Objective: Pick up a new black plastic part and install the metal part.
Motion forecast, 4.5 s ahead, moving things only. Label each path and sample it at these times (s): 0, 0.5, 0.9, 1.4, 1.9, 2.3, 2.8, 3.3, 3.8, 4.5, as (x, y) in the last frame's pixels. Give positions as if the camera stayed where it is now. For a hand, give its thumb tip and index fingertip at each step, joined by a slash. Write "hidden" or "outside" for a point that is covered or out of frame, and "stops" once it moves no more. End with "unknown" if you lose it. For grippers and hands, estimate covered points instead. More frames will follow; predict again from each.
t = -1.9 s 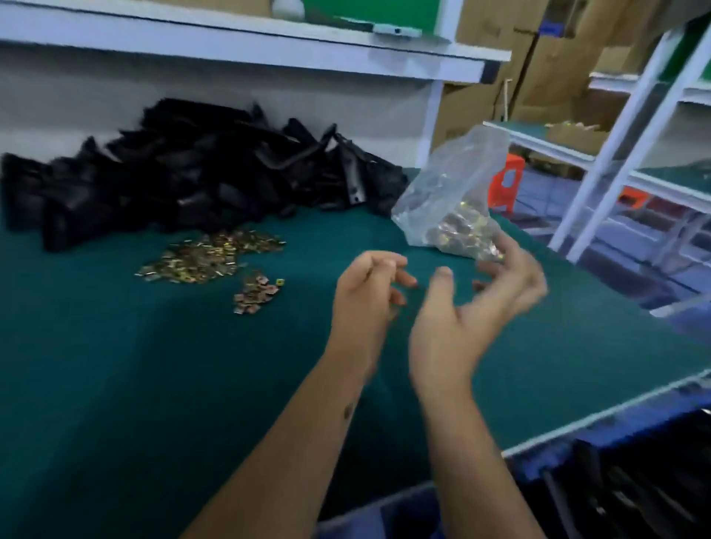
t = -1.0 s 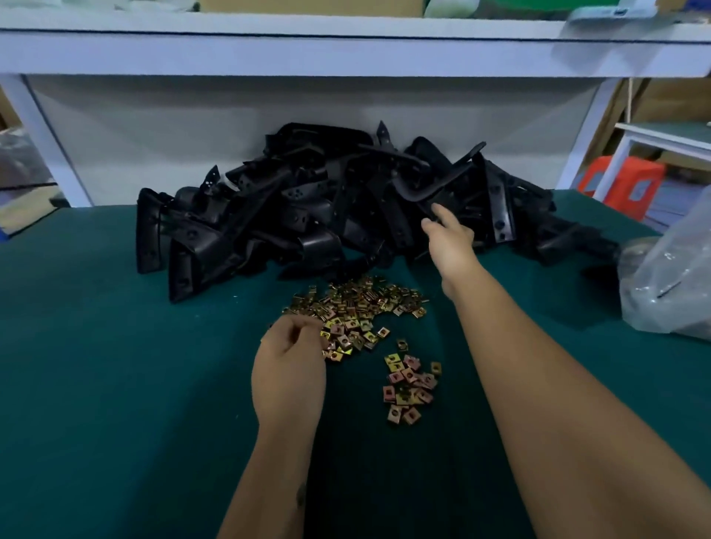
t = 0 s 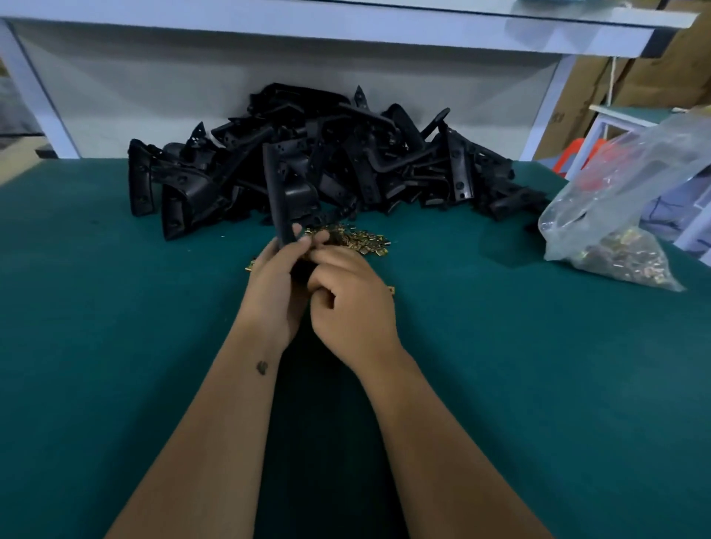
black angled plastic bracket: (287, 217) (244, 224) (217, 239) (241, 236) (271, 235) (274, 235) (276, 237) (288, 237) (285, 239) (276, 243)
small brass clip nut: hidden hidden hidden (336, 264) (353, 238) (353, 230) (349, 234) (348, 236) (344, 238) (333, 243)
left hand: (304, 238)/(313, 230) (269, 238)/(261, 208) (256, 232)/(231, 220) (291, 239)/(261, 223) (322, 248)/(299, 223) (325, 248)/(302, 224) (326, 254)/(304, 223) (333, 262)/(315, 219) (330, 265)/(312, 226) (321, 245)/(305, 238)
right hand: (329, 289)/(315, 293) (352, 289)/(374, 297) (330, 267)/(339, 242) (324, 271)/(327, 257) (349, 245)/(353, 236) (355, 237)/(350, 229) (345, 245)/(350, 231) (351, 238)/(349, 237) (346, 239)/(345, 238) (329, 247)/(331, 249)

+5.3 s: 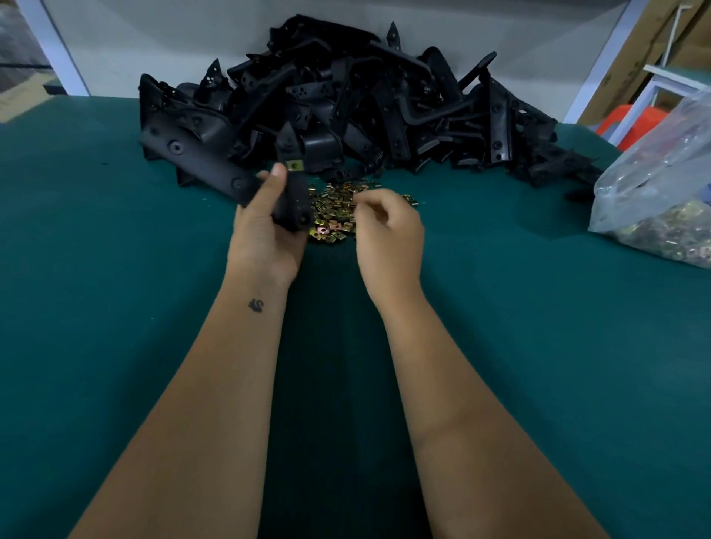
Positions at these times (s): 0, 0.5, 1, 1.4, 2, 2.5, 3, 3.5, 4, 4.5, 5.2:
black angled plastic bracket: (240, 186) (229, 193) (244, 197) (261, 195) (280, 194) (277, 193) (277, 192) (286, 191) (276, 197) (271, 195) (276, 204)
small brass clip nut: (294, 166) (280, 168) (297, 173) (311, 174) (331, 174) (327, 167) (324, 165) (335, 168) (322, 167) (318, 161) (328, 169)
small brass clip nut: hidden hidden (341, 208) (350, 202) (350, 195) (348, 198) (342, 199) (349, 202) (338, 201) (342, 196) (351, 201)
left hand: (289, 169)/(282, 172) (273, 175)/(272, 180) (294, 180)/(280, 183) (308, 183)/(303, 184) (327, 190)/(329, 187) (326, 196)/(325, 185) (325, 192)/(324, 182) (331, 196)/(323, 185) (324, 197)/(322, 186) (320, 195)/(332, 189) (312, 186)/(334, 184)
right hand: (361, 208)/(347, 198) (333, 235)/(330, 232) (347, 209)/(344, 210) (356, 207)/(352, 192) (355, 201)/(352, 187) (350, 204)/(351, 191) (346, 206)/(348, 196) (352, 211)/(354, 203) (345, 205)/(346, 199) (314, 207)/(333, 208) (321, 199)/(345, 200)

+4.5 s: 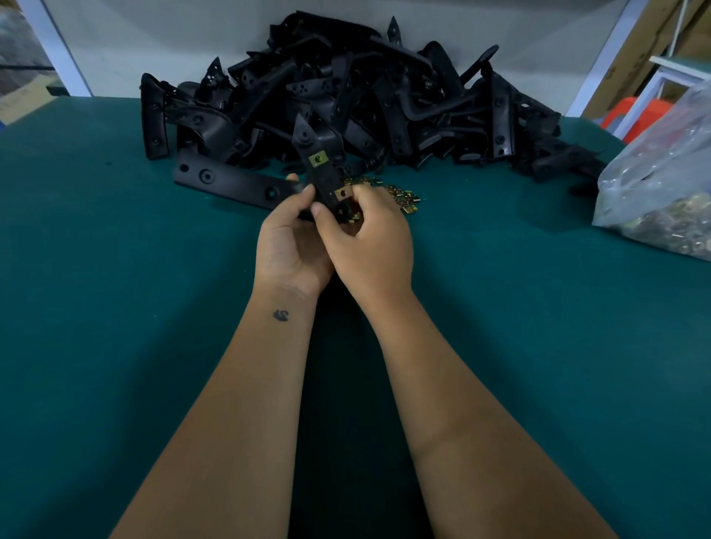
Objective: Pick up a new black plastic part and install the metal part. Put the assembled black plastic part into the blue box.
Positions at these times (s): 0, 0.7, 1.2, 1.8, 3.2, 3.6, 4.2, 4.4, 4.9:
black angled plastic bracket: (272, 192) (277, 201) (276, 202) (282, 206) outside outside hidden hidden hidden
left hand: (321, 192)/(332, 186) (313, 183)/(335, 181) (312, 184)/(329, 180) (314, 185)/(350, 189) outside outside outside (639, 295)/(700, 304) (311, 216)/(321, 218)
right hand: (315, 204)/(334, 205) (321, 196)/(346, 197) (317, 200)/(342, 203) (330, 198)/(345, 192) outside unknown

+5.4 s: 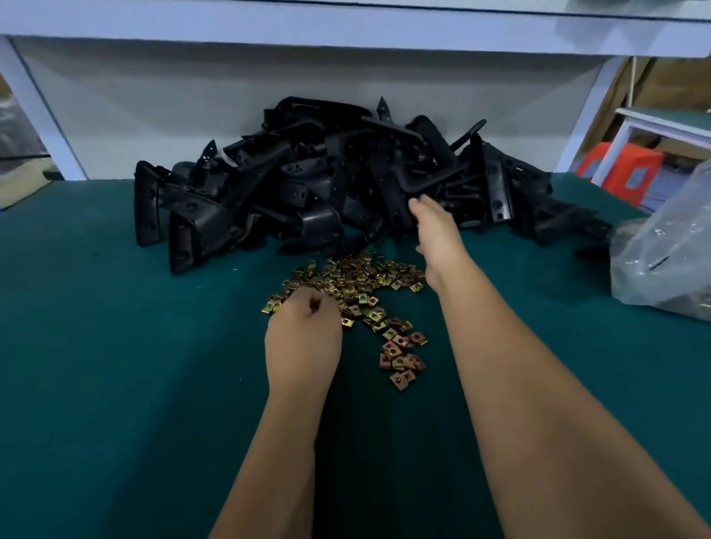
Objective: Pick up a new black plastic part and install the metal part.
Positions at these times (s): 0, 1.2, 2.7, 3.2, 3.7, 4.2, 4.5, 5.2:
black angled plastic bracket: (400, 206) (387, 223) (346, 273) (295, 245) (285, 256) (253, 261) (241, 266) (300, 273)
small brass clip nut: hidden hidden hidden hidden hidden hidden (364, 328) (385, 286)
small brass clip nut: hidden hidden (369, 297) (385, 285) (391, 284) (351, 398) stops
left hand: (323, 297)/(337, 310) (324, 288)/(323, 277) (313, 289)/(254, 274) (263, 279)/(276, 275) (290, 281)/(302, 276) (308, 281)/(307, 277) (298, 278)/(306, 274) (323, 277)/(333, 281)
right hand: (409, 204)/(418, 201) (415, 282)/(423, 229) (370, 312)/(368, 281) (384, 293)/(379, 287) (383, 294)/(384, 290) (401, 290)/(389, 283) (360, 335)/(363, 341) (390, 292)/(387, 285)

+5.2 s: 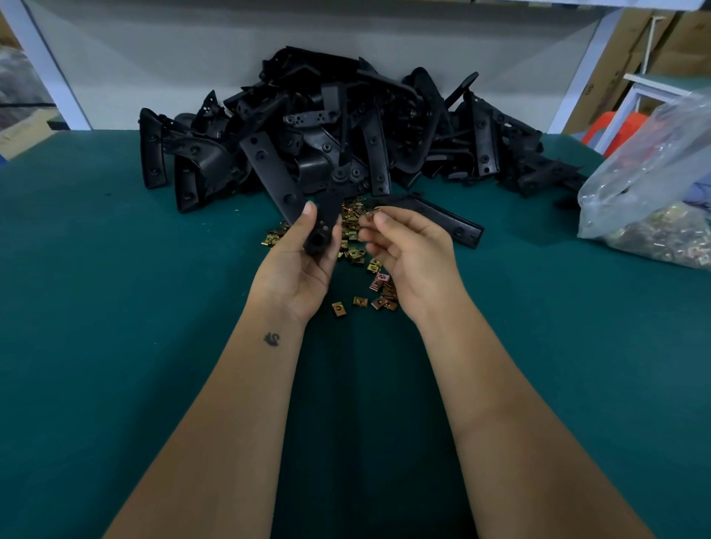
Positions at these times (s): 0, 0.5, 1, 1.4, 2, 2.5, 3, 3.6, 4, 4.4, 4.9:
black angled plastic bracket: (295, 200) (302, 208) (307, 208) (307, 209) (311, 209) (304, 217) (309, 216) (258, 223) (263, 223) (276, 222) (288, 219)
small brass clip nut: (370, 214) (377, 208) (376, 214) (374, 215) (368, 210) (355, 205) (360, 208) (279, 184) (290, 187) (309, 188) (326, 191)
small brass clip nut: (339, 309) (339, 309) (339, 309) (339, 309) (339, 309) (339, 309) (339, 309) (328, 312) (330, 284) (347, 231) (350, 233)
left hand: (315, 204)/(325, 209) (342, 218)/(345, 213) (346, 221)/(340, 211) (348, 224)/(344, 212) (358, 217)/(358, 210) (345, 217)/(350, 213) (364, 230)/(346, 212) (299, 205)/(301, 211) (306, 207)/(310, 212) (320, 210)/(324, 213) (335, 215)/(341, 216)
right hand: (374, 220)/(372, 213) (380, 213)/(380, 208) (377, 220)/(379, 210) (375, 222)/(374, 209) (370, 217)/(376, 205) (368, 219)/(362, 203) (369, 216)/(365, 212) (320, 306)/(353, 298) (328, 282)/(342, 283) (356, 235)/(357, 224) (360, 230)/(355, 218)

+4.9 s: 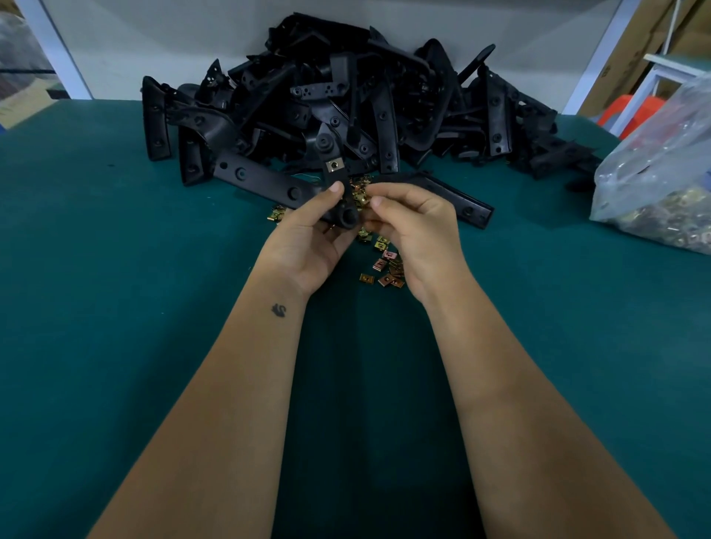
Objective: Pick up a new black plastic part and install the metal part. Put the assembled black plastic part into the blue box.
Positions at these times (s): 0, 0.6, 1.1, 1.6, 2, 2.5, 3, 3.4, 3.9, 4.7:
black angled plastic bracket: (295, 192) (296, 193) (301, 192) (298, 189) (296, 185) (299, 192) (302, 194) (339, 182) (671, 253) outside
small brass clip nut: (336, 165) (337, 166) (345, 169) (346, 169) (347, 167) (339, 162) (341, 164) (379, 141) outside outside
small brass clip nut: (364, 200) (362, 198) (364, 202) (361, 204) (359, 204) (353, 198) (358, 200) (402, 176) outside outside
left hand: (343, 190)/(350, 191) (343, 191)/(352, 193) (351, 193)/(353, 189) (351, 197)/(343, 186) (353, 197)/(337, 183) (349, 188)/(344, 193) (355, 192)/(363, 196) (335, 191)/(330, 187) (582, 227)/(575, 229) outside
right hand: (369, 205)/(364, 193) (365, 206)/(366, 189) (370, 198)/(365, 204) (359, 204)/(357, 206) (356, 205)/(353, 210) (345, 208)/(347, 206) (346, 206)/(367, 222) (390, 190)/(392, 180) (676, 263)/outside outside

